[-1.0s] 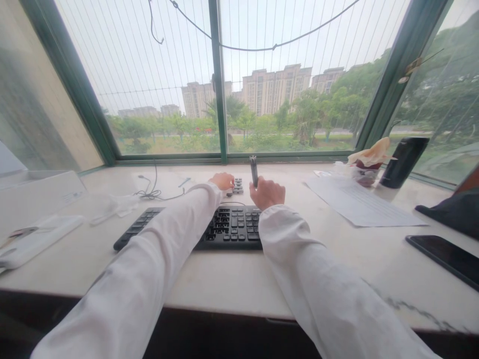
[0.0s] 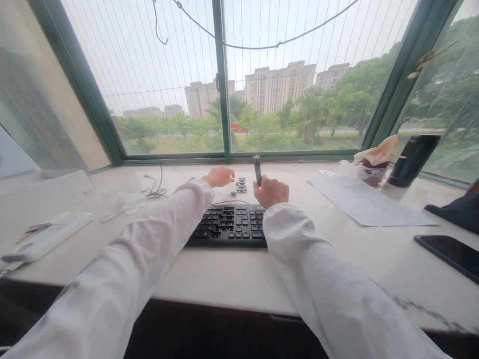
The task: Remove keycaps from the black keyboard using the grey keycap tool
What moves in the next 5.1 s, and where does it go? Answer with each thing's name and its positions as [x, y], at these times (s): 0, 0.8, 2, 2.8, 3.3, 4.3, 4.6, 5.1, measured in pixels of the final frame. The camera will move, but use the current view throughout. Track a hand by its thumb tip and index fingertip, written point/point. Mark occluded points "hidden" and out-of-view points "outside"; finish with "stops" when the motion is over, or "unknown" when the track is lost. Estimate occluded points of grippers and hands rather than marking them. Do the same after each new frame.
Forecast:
grey keycap tool: [257, 171] [249, 177] [233, 186] [231, 185] [230, 185] stops
left hand: [235, 180]/[234, 178] [218, 201]/[218, 200] [218, 213]/[219, 210] [219, 212]/[219, 210] [220, 212]/[217, 209] [216, 209]/[218, 209] stops
right hand: [256, 181]/[262, 186] [231, 186]/[236, 198] [220, 200]/[227, 207] [220, 199]/[226, 208] [219, 200]/[225, 207] [218, 201]/[220, 201] stops

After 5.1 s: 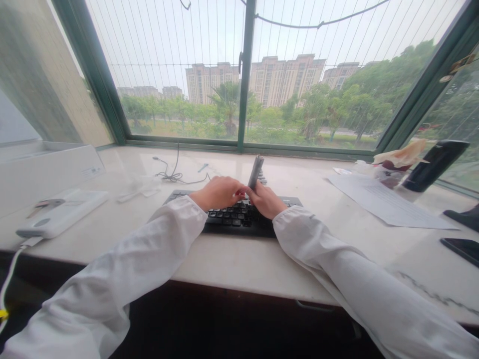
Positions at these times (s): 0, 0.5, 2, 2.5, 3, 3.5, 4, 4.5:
grey keycap tool: [255, 174] [255, 173] [295, 157] [269, 167] [262, 170] [259, 172] stops
left hand: [242, 195]/[244, 196] [244, 199]/[242, 196] [251, 203]/[238, 202] [245, 200]/[241, 201] [249, 205]/[240, 199] [248, 201]/[240, 198] stops
right hand: [245, 187]/[245, 189] [245, 188]/[244, 189] [278, 164]/[276, 175] [256, 177]/[259, 189] [251, 183]/[256, 196] [248, 186]/[252, 195] stops

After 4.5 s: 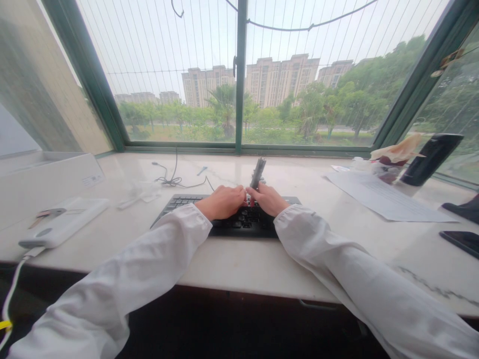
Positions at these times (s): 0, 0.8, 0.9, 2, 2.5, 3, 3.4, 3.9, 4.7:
grey keycap tool: [257, 176] [253, 175] [253, 175] [254, 175] [254, 176] [254, 176] [253, 176] [249, 175] [243, 177]
right hand: [247, 188]/[251, 197] [244, 189]/[245, 195] [244, 189]/[244, 195] [244, 188]/[244, 190] [245, 201]/[246, 193] [251, 205]/[245, 195] [250, 203]/[245, 194] [249, 202]/[247, 203] [249, 203]/[249, 206]

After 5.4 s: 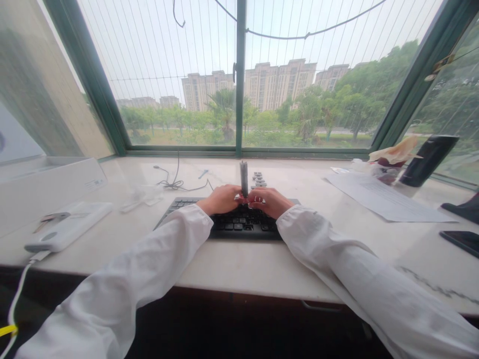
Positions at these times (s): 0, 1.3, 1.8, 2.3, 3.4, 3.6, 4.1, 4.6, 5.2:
right hand: [249, 205]/[251, 205] [250, 206]/[250, 207] [250, 204]/[249, 206] [251, 207]/[251, 208] [252, 201]/[252, 202] [253, 201]/[251, 202] [252, 201]/[250, 201] [251, 201]/[250, 202] [247, 192]/[251, 188]

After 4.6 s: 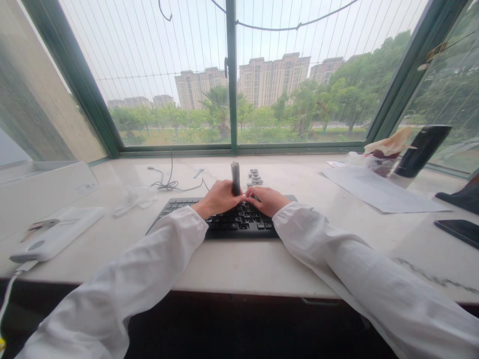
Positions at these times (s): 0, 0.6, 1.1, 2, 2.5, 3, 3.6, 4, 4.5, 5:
grey keycap tool: [236, 179] [238, 177] [238, 176] [246, 175] stops
left hand: [245, 197]/[242, 200] [247, 197]/[244, 196] [244, 200]/[244, 196] [233, 199]/[234, 202] [242, 204]/[239, 202] [243, 204]/[239, 202] [244, 205]/[238, 202] [242, 204]/[239, 202] stops
right hand: [247, 199]/[246, 200] [242, 190]/[246, 186] [236, 189]/[242, 192] [240, 189]/[243, 197] [240, 188]/[240, 197] [242, 190]/[241, 194] [241, 187]/[245, 197] [239, 187]/[242, 194] stops

